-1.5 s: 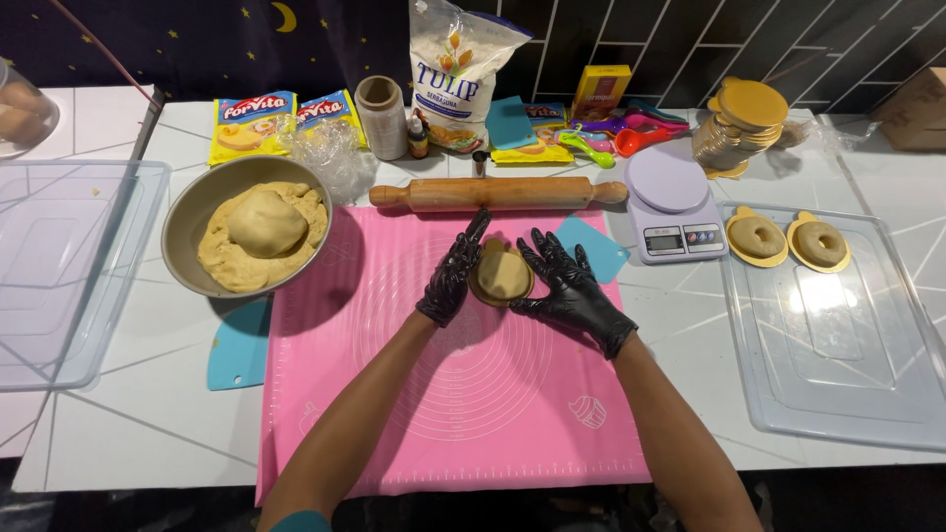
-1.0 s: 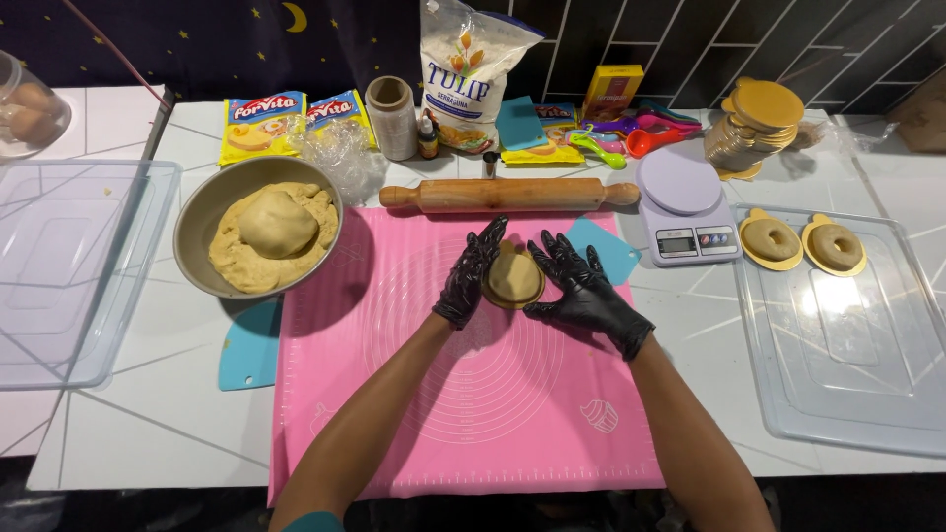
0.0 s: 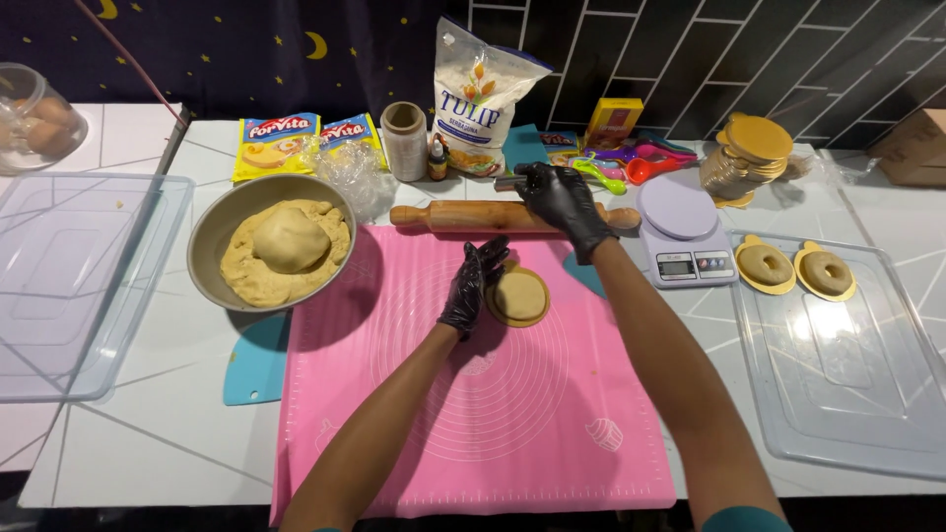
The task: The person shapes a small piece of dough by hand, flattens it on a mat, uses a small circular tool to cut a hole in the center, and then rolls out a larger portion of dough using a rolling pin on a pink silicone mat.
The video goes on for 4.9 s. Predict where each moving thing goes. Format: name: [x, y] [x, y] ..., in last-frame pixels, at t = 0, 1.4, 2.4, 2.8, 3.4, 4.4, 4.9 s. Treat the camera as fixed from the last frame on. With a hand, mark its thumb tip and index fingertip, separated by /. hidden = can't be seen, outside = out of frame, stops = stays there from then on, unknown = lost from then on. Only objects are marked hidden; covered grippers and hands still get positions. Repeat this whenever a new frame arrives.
small metal tube cutter: [510, 183] hidden hidden [514, 295] [540, 229] [536, 266] [543, 255]
tiny dough plug: hidden hidden hidden hidden hidden [511, 270] [338, 230]
left hand: [468, 242]/[499, 236] [471, 250]/[496, 243] [483, 260]/[495, 247] [483, 259]/[496, 246] [501, 268]/[498, 242] [524, 277]/[514, 254] [360, 210]/[336, 194]
right hand: [515, 183]/[519, 174] [520, 294]/[536, 294] [520, 291]/[534, 292] [519, 297]/[532, 294] [553, 233]/[546, 219] [530, 272]/[531, 262] [532, 265]/[540, 255]

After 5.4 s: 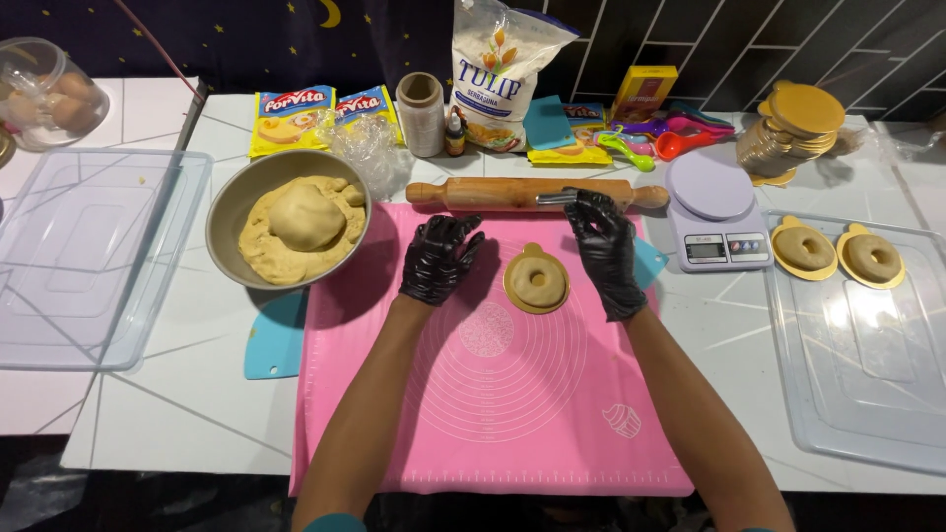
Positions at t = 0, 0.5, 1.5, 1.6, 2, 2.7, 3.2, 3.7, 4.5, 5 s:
dough round on gold card base: [537, 281] [537, 281] [529, 275] [522, 269] [539, 259] [902, 267] outside [936, 275] [930, 310] [930, 310]
small metal tube cutter: [556, 198] [520, 165] [487, 171] stops
large dough ball: [306, 214] [306, 214] [306, 214] [306, 214] [306, 214] [306, 214] [306, 214] [306, 214] [306, 214] [280, 231]
left hand: [479, 233]/[473, 218] [489, 243]/[481, 226] [530, 315]/[497, 231] [528, 310]/[496, 232] [534, 305]/[495, 231] [532, 302]/[503, 248] [534, 304]/[507, 248] [530, 308]/[502, 252] [497, 270]/[476, 235] [321, 253]/[262, 193]
right hand: [566, 204]/[570, 202] [507, 162]/[513, 162] [541, 225]/[537, 219] [548, 223]/[535, 212] [558, 256]/[546, 231] [915, 285]/[922, 271] outside outside [557, 231]/[552, 222] [483, 300]/[476, 292]

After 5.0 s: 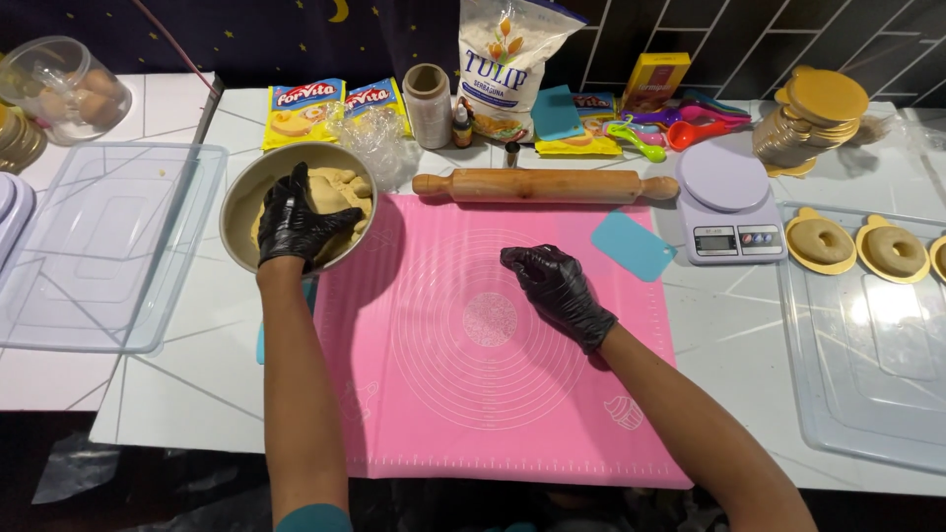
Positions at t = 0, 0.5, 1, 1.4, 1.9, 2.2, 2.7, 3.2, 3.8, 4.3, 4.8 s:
large dough ball: [319, 199] [296, 192] [254, 193] [299, 182] [520, 245] [514, 248] [523, 261] [534, 256] [537, 257] [541, 261] [540, 266]
light blue dough scraper: [634, 245] [634, 245] [634, 245] [634, 245] [634, 245] [610, 230] [612, 239] [605, 250] [604, 242] [602, 245] [591, 244]
left hand: [357, 221]/[302, 164] [322, 185]/[279, 159] [218, 163]/[224, 167] [236, 169]/[274, 126] [548, 268]/[516, 193] [536, 274]/[501, 228] [542, 299]/[527, 212] [540, 274]/[531, 229] [558, 286]/[551, 219] [556, 285]/[548, 219] [551, 285]/[539, 226]
right hand: [511, 265]/[505, 257] [513, 267]/[503, 257] [517, 266]/[502, 259] [512, 263]/[503, 255] [589, 238]/[609, 208] [602, 259]/[628, 219] [603, 259]/[639, 221] [594, 272]/[626, 227] [592, 248]/[617, 226] [597, 250]/[619, 218] [594, 246]/[615, 210]

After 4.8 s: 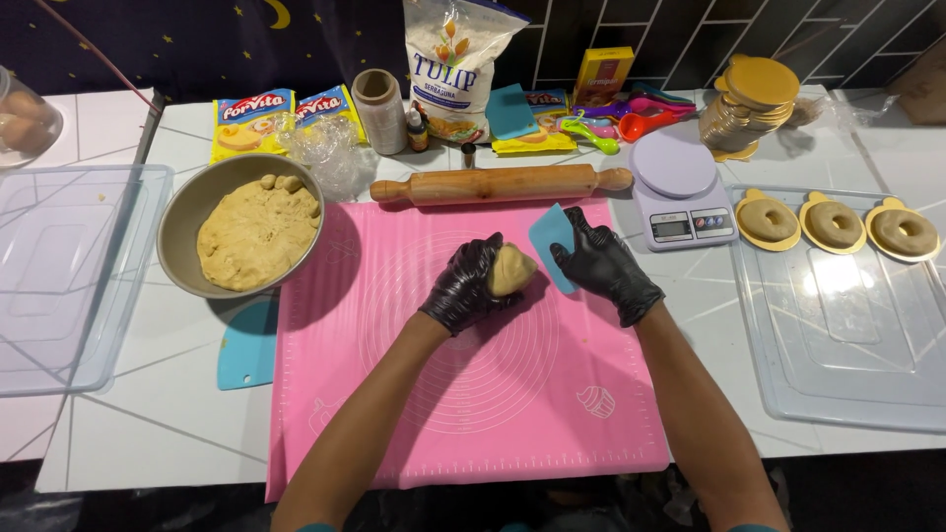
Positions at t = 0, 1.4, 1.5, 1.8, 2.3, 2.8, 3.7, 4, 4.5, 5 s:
large dough ball: [507, 270] [507, 277] [508, 277] [508, 274] [507, 277] [503, 279] [504, 274] [498, 268] [448, 245] [279, 199]
light blue dough scraper: [554, 245] [502, 241] [502, 241] [501, 238] [498, 232] [494, 229] [548, 230] [563, 235] [559, 228] [572, 215]
left hand: [520, 289]/[503, 231] [521, 298]/[495, 238] [520, 298]/[495, 238] [525, 297]/[498, 239] [528, 294]/[500, 240] [531, 296]/[502, 236] [522, 300]/[502, 241] [517, 299]/[502, 244] [432, 220]/[462, 229] [321, 187]/[234, 177]
right hand: [558, 247]/[576, 210] [522, 261]/[520, 215] [521, 260]/[521, 213] [522, 259]/[519, 217] [504, 260]/[514, 242] [500, 266]/[513, 255] [543, 220]/[559, 206] [560, 230]/[565, 215] [557, 221]/[579, 203] [573, 208]/[610, 185]

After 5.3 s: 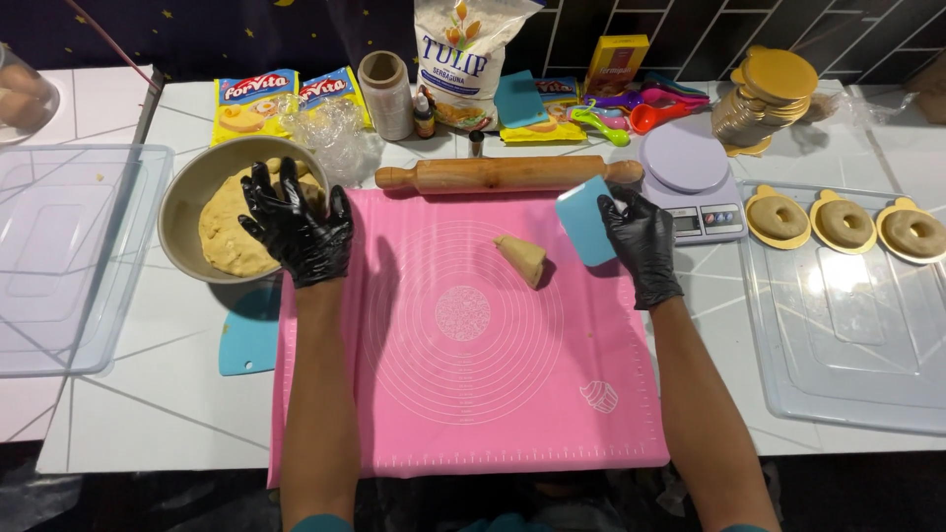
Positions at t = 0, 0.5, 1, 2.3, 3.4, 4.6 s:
small dough portion: [522, 259] [519, 254] [511, 275] [512, 290] stops
light blue dough scraper: [590, 222] [596, 242] stops
wooden rolling pin: [508, 174] [508, 174] [508, 174] [518, 234] [516, 253] [526, 280]
left hand: [339, 195]/[289, 159] [448, 215]/[440, 186] [448, 214]/[436, 190] [453, 209]/[420, 163] [460, 248]/[434, 203] [467, 318]/[443, 261]
right hand: [599, 194]/[614, 186] [509, 278]/[499, 240] [517, 254]/[513, 215] [534, 255]/[540, 208] [543, 249]/[552, 203] [558, 301]/[556, 270]

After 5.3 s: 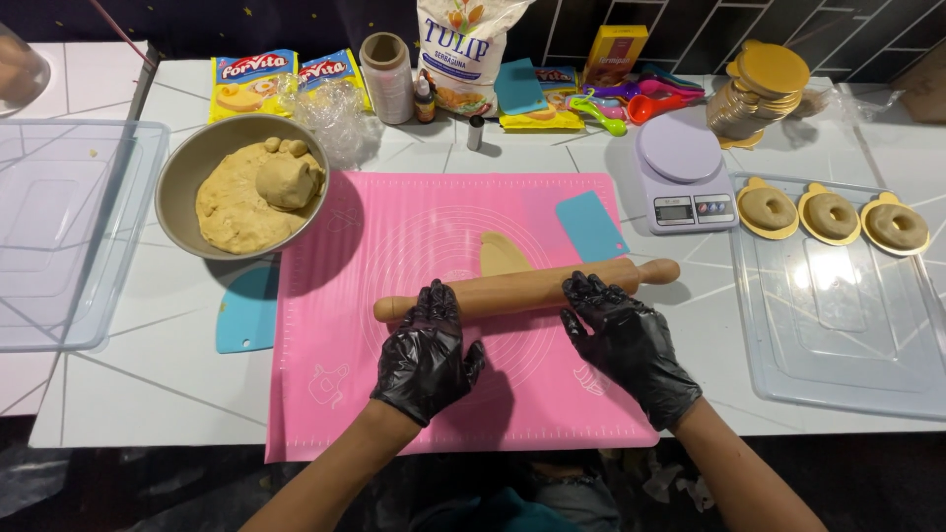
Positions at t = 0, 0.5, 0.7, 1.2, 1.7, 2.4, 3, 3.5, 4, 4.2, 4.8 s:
wooden rolling pin: [526, 290] [527, 266] [520, 241] [517, 224] [520, 254] [532, 304] [525, 255] [532, 305] [523, 263] [522, 253] [530, 299]
left hand: [477, 351]/[450, 293] [484, 282]/[444, 237] [483, 221]/[447, 190] [475, 188]/[442, 151] [486, 258]/[464, 219] [482, 361]/[471, 317] [482, 239]/[464, 210] [489, 343]/[470, 300] [484, 260]/[468, 225] [480, 229]/[460, 198] [479, 317]/[463, 274]
right hand: [571, 323]/[571, 303] [560, 275]/[559, 241] [547, 233]/[551, 198] [543, 200]/[549, 163] [547, 262]/[551, 221] [564, 358]/[564, 318] [550, 251]/[548, 215] [567, 349]/[562, 312] [548, 262]/[542, 224] [542, 241]/[540, 208] [554, 309]/[559, 286]

